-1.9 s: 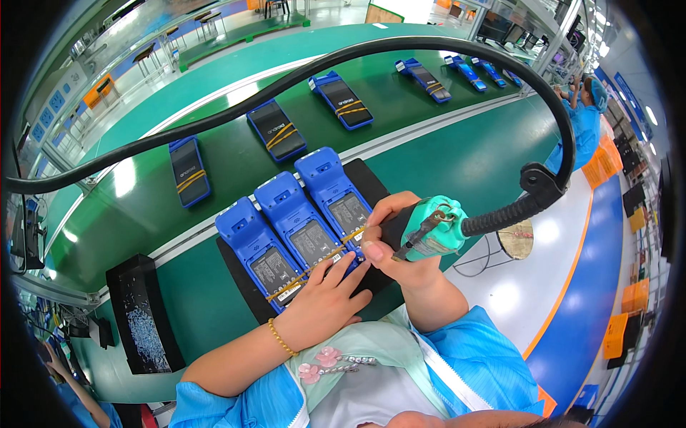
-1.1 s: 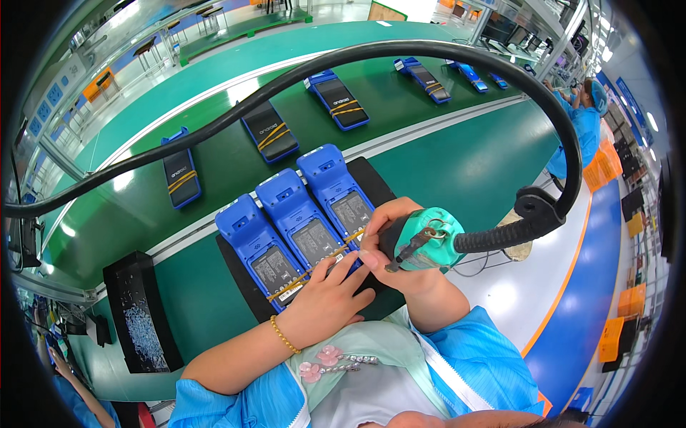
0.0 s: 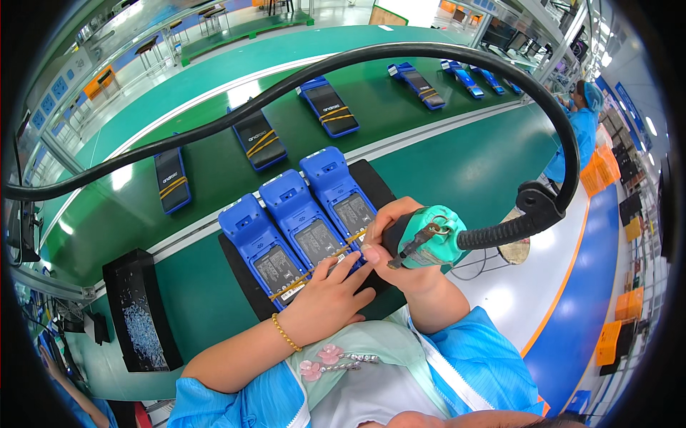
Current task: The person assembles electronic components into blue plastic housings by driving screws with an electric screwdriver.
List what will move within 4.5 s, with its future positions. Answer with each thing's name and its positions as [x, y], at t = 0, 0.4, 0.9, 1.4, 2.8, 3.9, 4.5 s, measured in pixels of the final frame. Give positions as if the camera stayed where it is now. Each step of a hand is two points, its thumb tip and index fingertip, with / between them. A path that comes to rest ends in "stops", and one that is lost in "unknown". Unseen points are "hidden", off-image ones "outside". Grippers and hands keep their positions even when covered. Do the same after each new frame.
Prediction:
teal and black electric screwdriver: [422, 238] [463, 228] [506, 224] [473, 206] [455, 208] [504, 238] [485, 223]
right hand: [363, 255]/[373, 238] [401, 244]/[414, 208] [464, 222]/[470, 194] [416, 213]/[436, 189] [406, 210]/[423, 194] [505, 233]/[495, 212] [449, 217]/[452, 199]

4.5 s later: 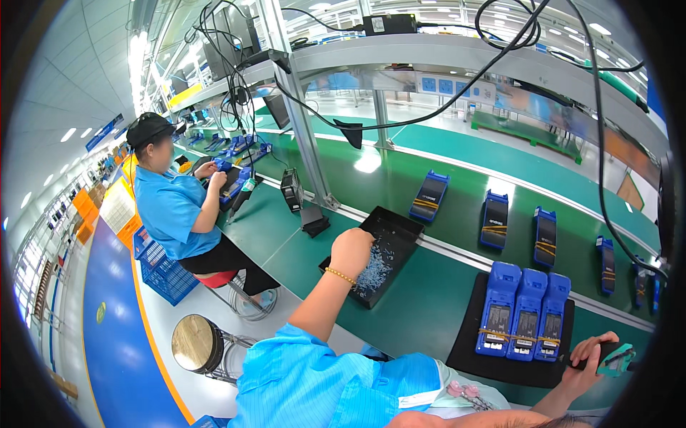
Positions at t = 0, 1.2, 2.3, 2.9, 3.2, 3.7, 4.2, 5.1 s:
teal and black electric screwdriver: [607, 358] [434, 198] [420, 208] [432, 206] [429, 201] [441, 205] [436, 207] [445, 209]
blue payment terminal with rubber band: [553, 318] [553, 318] [553, 309] [558, 247] [554, 233] [566, 236] stops
blue payment terminal with rubber band: [527, 315] [527, 315] [527, 315] [527, 315] [527, 315] [528, 311] [547, 297] [546, 229]
left hand: [369, 244]/[368, 244] [457, 204]/[446, 161] [408, 203]/[410, 158] [437, 208]/[434, 163] [434, 198]/[428, 158] [447, 199]/[442, 159] [442, 203]/[432, 159] [457, 206]/[442, 159]
right hand: [598, 343]/[604, 336] [554, 375]/[576, 344] [534, 352]/[565, 329] [553, 270]/[572, 266] [538, 268]/[562, 257] [498, 360]/[539, 325] [548, 335]/[554, 314] [476, 366]/[513, 327]

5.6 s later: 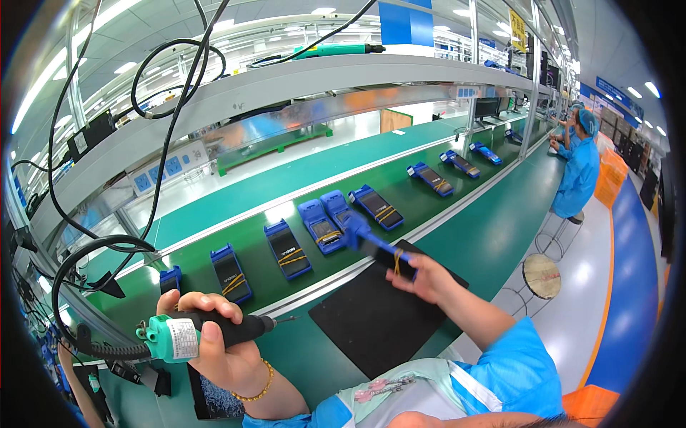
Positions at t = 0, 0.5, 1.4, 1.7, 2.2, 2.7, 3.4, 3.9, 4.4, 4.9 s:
teal and black electric screwdriver: [202, 333] [203, 422] [220, 399] [259, 386] [298, 358] [319, 331] [342, 306] [320, 340] [331, 332] [372, 270]
blue payment terminal with rubber band: [381, 249] [400, 195] stops
blue payment terminal with rubber band: [377, 208] [377, 208] [385, 263] [370, 313] [386, 310] stops
blue payment terminal with rubber band: [431, 180] [431, 180] [431, 180] [431, 180] [431, 180] [431, 180] [429, 180] [424, 243] [418, 287] [418, 287]
left hand: [207, 327]/[167, 287] outside/[140, 384] [235, 411]/[147, 369] [249, 417]/[155, 374] [252, 409]/[173, 365] [277, 382]/[192, 339] [333, 348]/[251, 309] [347, 349]/[222, 313] [337, 359]/[247, 320] [378, 295]/[326, 273]
right hand: [410, 264]/[398, 256] [406, 211]/[414, 188] [416, 269]/[395, 271] [396, 315]/[379, 317] [440, 269]/[451, 256] [441, 249]/[450, 237] [434, 197]/[445, 185] [452, 244]/[431, 252] [438, 282]/[431, 272] [463, 188]/[476, 174]

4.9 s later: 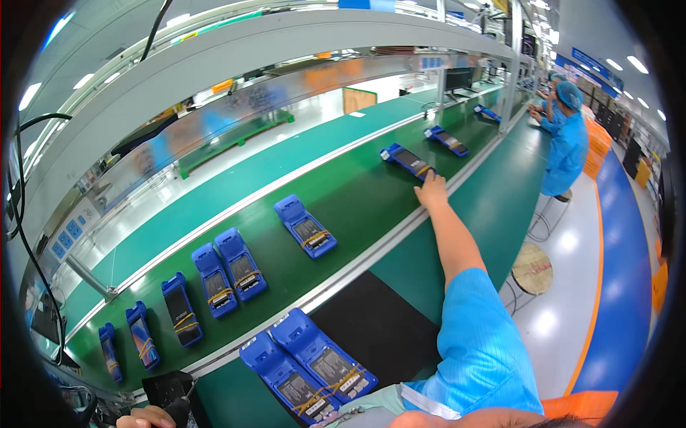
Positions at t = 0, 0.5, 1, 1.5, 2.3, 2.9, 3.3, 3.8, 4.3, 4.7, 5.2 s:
teal and black electric screwdriver: [175, 414] [186, 410] outside hidden hidden outside [185, 421] [249, 415] outside outside hidden
blue payment terminal with rubber band: [409, 163] [397, 164] [376, 277] [361, 320] stops
blue payment terminal with rubber band: [447, 141] [447, 141] [447, 141] [447, 141] [447, 141] [447, 141] [447, 141] [437, 149] [419, 152] [390, 273] [389, 273]
left hand: outside/[110, 427] outside unknown
right hand: [416, 189]/[432, 170] [406, 181]/[413, 170] [415, 284]/[397, 286] [396, 321]/[393, 305] [410, 281]/[406, 272] [404, 291]/[402, 285] [436, 213]/[441, 200] [445, 168]/[460, 152] [435, 156]/[432, 157] [429, 265]/[411, 277] [405, 268]/[399, 257]

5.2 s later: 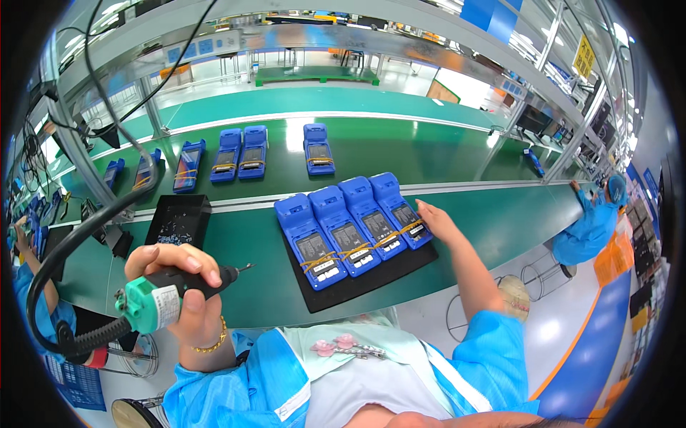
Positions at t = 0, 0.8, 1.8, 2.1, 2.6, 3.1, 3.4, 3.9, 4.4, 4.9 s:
teal and black electric screwdriver: [171, 293] [364, 196] [345, 191] [339, 192] [332, 199] [332, 204] [328, 207] [330, 209] [330, 212] [351, 201]
blue payment terminal with rubber band: [402, 211] [389, 190] stops
left hand: [195, 301]/[148, 236] [377, 225]/[364, 169] [312, 290]/[300, 265] [312, 289]/[298, 270] stops
right hand: [416, 209]/[414, 204] [328, 247]/[345, 186] [306, 210]/[322, 180] [300, 213]/[315, 184] [292, 219]/[305, 192] [292, 228]/[303, 195] [287, 229]/[300, 201] [289, 229]/[302, 206] [288, 231]/[299, 206] [308, 224]/[322, 188]

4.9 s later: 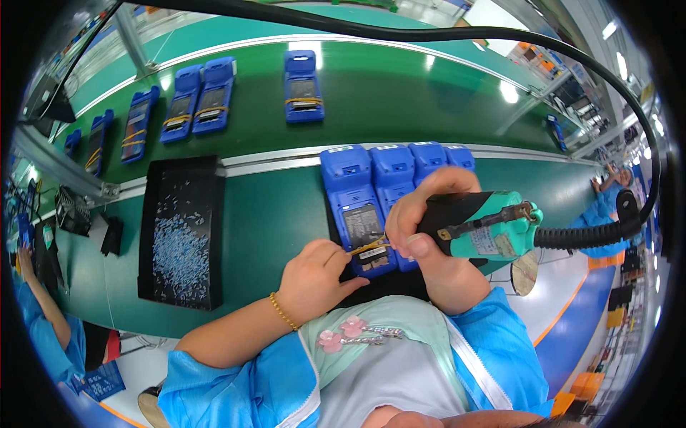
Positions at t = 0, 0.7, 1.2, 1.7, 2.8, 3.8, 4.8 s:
teal and black electric screwdriver: [474, 226] [496, 225] [479, 218] [472, 218] [460, 223] [504, 211] [473, 210]
left hand: [361, 285]/[351, 262] [381, 276]/[386, 238] [383, 276]/[390, 245] [382, 276]/[389, 247] [384, 272]/[390, 246] [387, 269]/[393, 232] [386, 268]/[393, 242]
right hand: [398, 246]/[424, 189] [434, 224]/[462, 185] [422, 229]/[441, 186] [417, 234]/[434, 187] [404, 228]/[426, 196] [450, 210]/[472, 174] [420, 218]/[443, 189]

